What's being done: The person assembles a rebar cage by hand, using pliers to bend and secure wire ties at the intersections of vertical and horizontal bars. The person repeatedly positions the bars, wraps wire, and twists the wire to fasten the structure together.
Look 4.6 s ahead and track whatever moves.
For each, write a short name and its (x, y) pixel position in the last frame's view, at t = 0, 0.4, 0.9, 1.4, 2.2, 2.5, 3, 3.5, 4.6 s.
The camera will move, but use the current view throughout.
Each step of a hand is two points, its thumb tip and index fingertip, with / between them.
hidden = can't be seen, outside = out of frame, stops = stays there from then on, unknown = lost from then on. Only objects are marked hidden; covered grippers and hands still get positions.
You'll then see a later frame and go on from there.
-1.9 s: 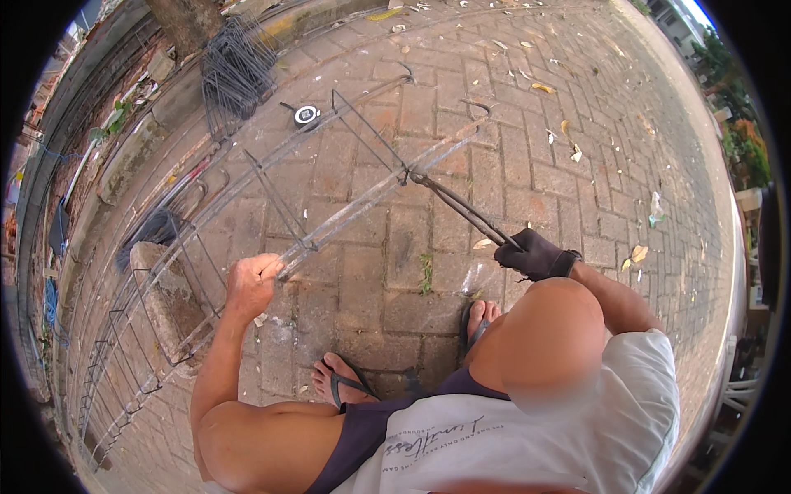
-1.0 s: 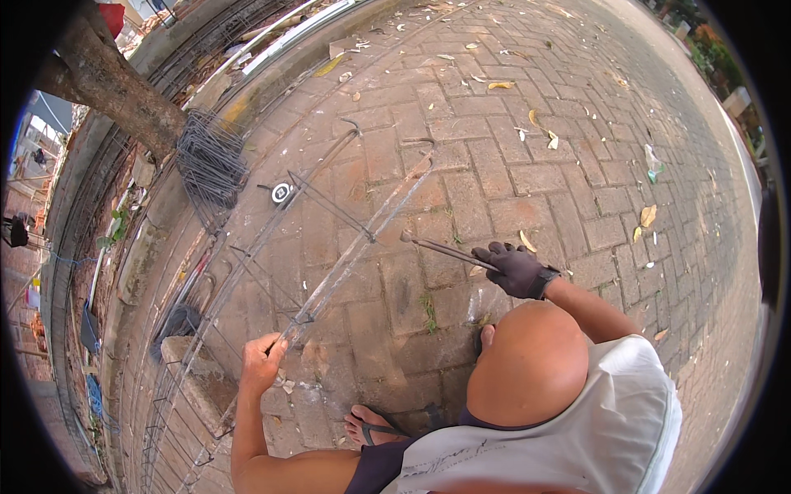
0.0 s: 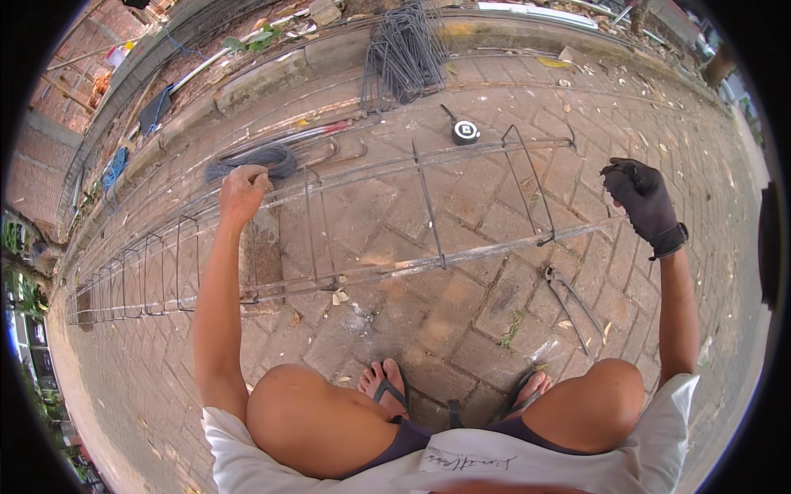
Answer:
long rebar cage: (346, 228) (358, 227) (363, 216) (390, 212) (372, 229) (352, 245) (318, 254) (316, 257) (383, 225)
left hand: (269, 178)/(269, 172) (281, 197)/(281, 189) (262, 207)/(261, 195) (316, 191)/(317, 178) (354, 208)/(348, 204) (362, 183)/(358, 180) (372, 193)/(371, 188) (369, 196)/(351, 193) (363, 172)/(342, 177)
right hand: (609, 180)/(604, 182) (589, 93)/(596, 96) (595, 131)/(600, 138) (572, 147)/(570, 154) (590, 169)/(589, 168) (589, 147)/(591, 150) (594, 154)/(591, 147) (582, 149)/(583, 154) (582, 132)/(579, 139)

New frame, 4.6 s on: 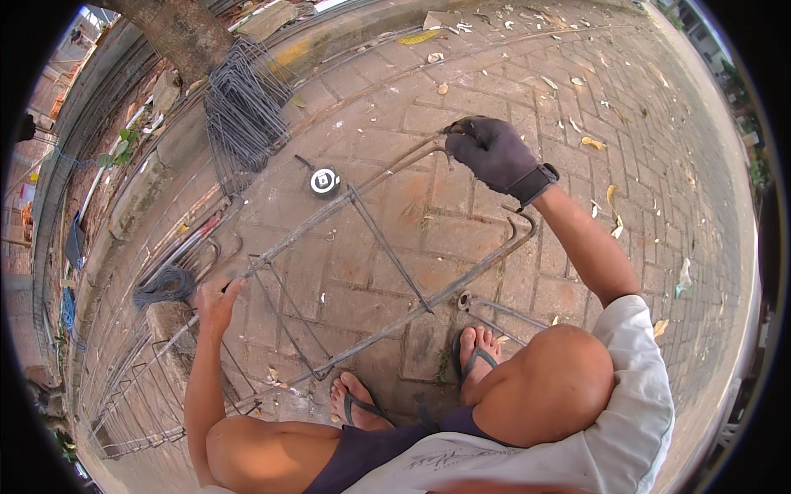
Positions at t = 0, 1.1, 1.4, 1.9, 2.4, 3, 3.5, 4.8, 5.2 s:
left hand: (238, 281)/(225, 291) (239, 276)/(225, 286) (233, 277)/(218, 289) (224, 277)/(210, 292) (227, 280)/(212, 293) (229, 281)/(214, 292) (225, 283)/(209, 296) stops
right hand: (446, 146)/(449, 148) (337, 205)/(351, 215) (332, 207)/(343, 217) (319, 207)/(322, 209) (327, 212)/(335, 223) (438, 107)/(448, 120) (444, 118)/(452, 127) (429, 126)/(435, 129) (437, 125)/(438, 130)

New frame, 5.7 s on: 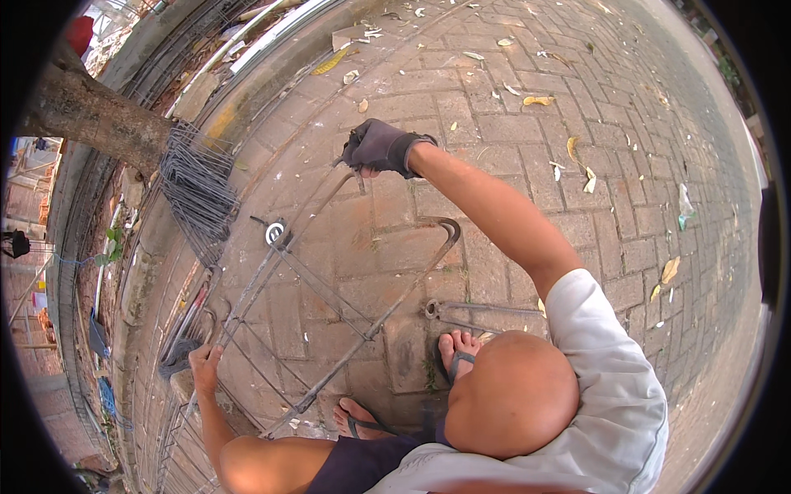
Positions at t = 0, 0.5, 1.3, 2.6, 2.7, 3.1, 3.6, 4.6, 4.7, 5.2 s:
long rebar cage: (260, 368) (257, 368) (268, 361) (270, 362) (267, 362) (270, 362) (270, 360) (274, 355) (273, 354) (270, 347)
short piece of tie wire: hidden hidden hidden hidden hidden hidden (423, 335) (270, 224) (278, 219) (301, 207)
left hand: (219, 347)/(209, 361) (217, 349)/(207, 364) (221, 341)/(212, 354) (277, 242)/(277, 253) (276, 241)/(276, 252) (277, 238)/(276, 247) (266, 236)/(270, 237) (272, 235)/(281, 237) (273, 240)/(282, 239) (267, 234)/(278, 242)
right hand: (346, 161)/(351, 163) (315, 211)/(335, 218) (278, 235)/(289, 227) (381, 343)/(362, 320) (383, 336)/(363, 315) (412, 369)/(391, 364) (428, 349)/(430, 343) (284, 221)/(268, 210) (280, 221)/(274, 202) (327, 205)/(330, 196)

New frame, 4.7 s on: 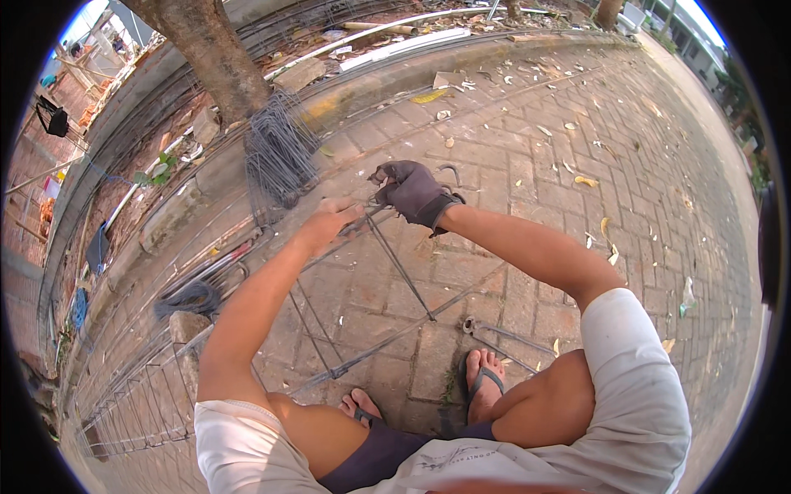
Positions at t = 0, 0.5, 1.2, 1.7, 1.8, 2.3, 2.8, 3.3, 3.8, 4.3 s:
short piece of tie wire: (373, 195) (395, 193) (379, 189) (379, 191) (378, 188) (393, 211) (388, 207) (394, 196) (376, 212) (404, 196)
right hand: (376, 196)/(375, 180) (419, 199)/(423, 194) (386, 187)/(381, 182) (386, 194)/(386, 196) (384, 192)/(382, 193) (396, 201)/(416, 200) (401, 205)/(396, 204) (424, 174)/(422, 177) (383, 206)/(384, 210) (424, 184)/(429, 188)

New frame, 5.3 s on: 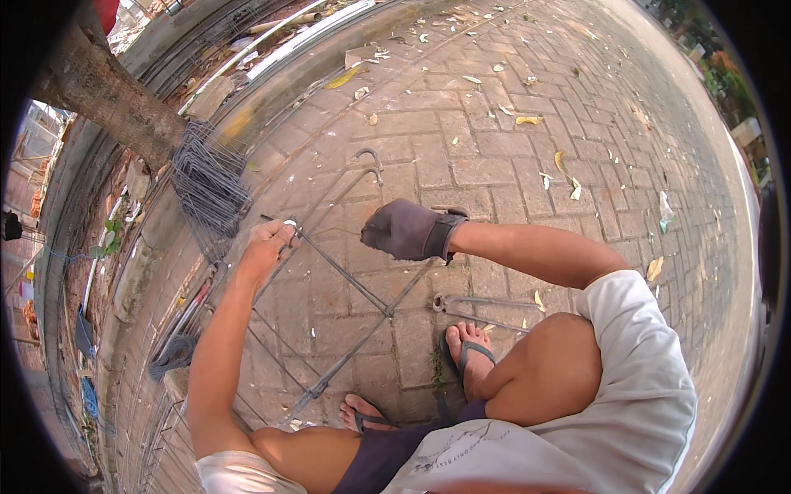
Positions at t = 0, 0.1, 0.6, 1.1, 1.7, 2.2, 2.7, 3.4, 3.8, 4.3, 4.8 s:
short piece of tie wire: (336, 231) (341, 249) (322, 242) (352, 198) (313, 235) (289, 224) (279, 222) (306, 217) (306, 227) (307, 240) (303, 233)
left hand: (294, 227)/(296, 239) (294, 228)/(294, 241) (279, 235)/(283, 227) (287, 235)/(290, 235) (293, 228)/(294, 231) (288, 227)/(279, 212) (280, 225)/(269, 209) (308, 215)/(308, 207) (316, 207)/(323, 216) (314, 250)/(316, 248) (293, 248)/(294, 245)
right hand: (373, 245)/(375, 244) (383, 268)/(379, 265) (350, 263)/(351, 249) (403, 211)/(410, 218) (334, 229)/(330, 240) (310, 229)/(317, 235) (298, 225)/(309, 229) (302, 225)/(307, 228) (300, 219)/(306, 226) (300, 216)/(307, 223) (307, 227)/(320, 228)

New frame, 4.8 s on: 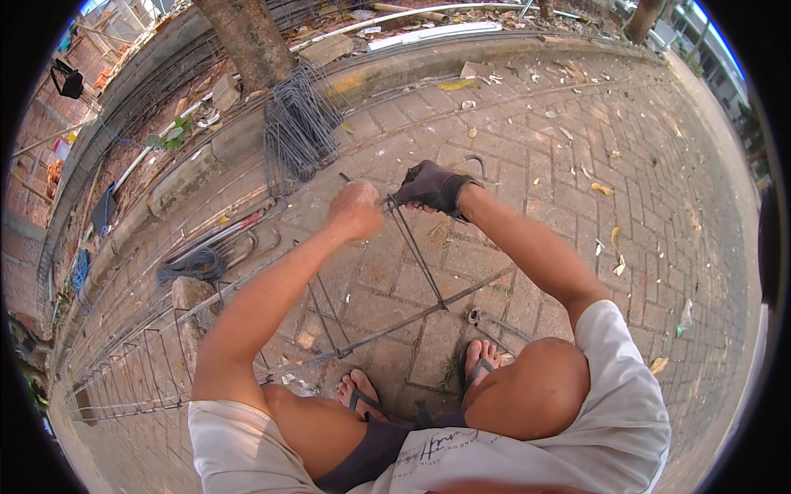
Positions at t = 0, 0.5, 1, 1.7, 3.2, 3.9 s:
long steel pliers: (499, 330) (499, 330) (499, 330) (499, 330) (518, 349) (591, 221)
short piece of tie wire: (386, 203) (389, 190) (387, 176) (389, 191) hidden hidden
left hand: (372, 212)/(371, 210) (380, 189)/(383, 186) (390, 182)/(388, 159) (399, 201)/(388, 168) (359, 227)/(360, 233) (369, 247)/(364, 250)
right hand: (395, 198)/(406, 205) (428, 219)/(439, 212) (397, 177)/(407, 180) (428, 192)/(429, 190) (517, 372)/(522, 372) (638, 286)/(625, 277)

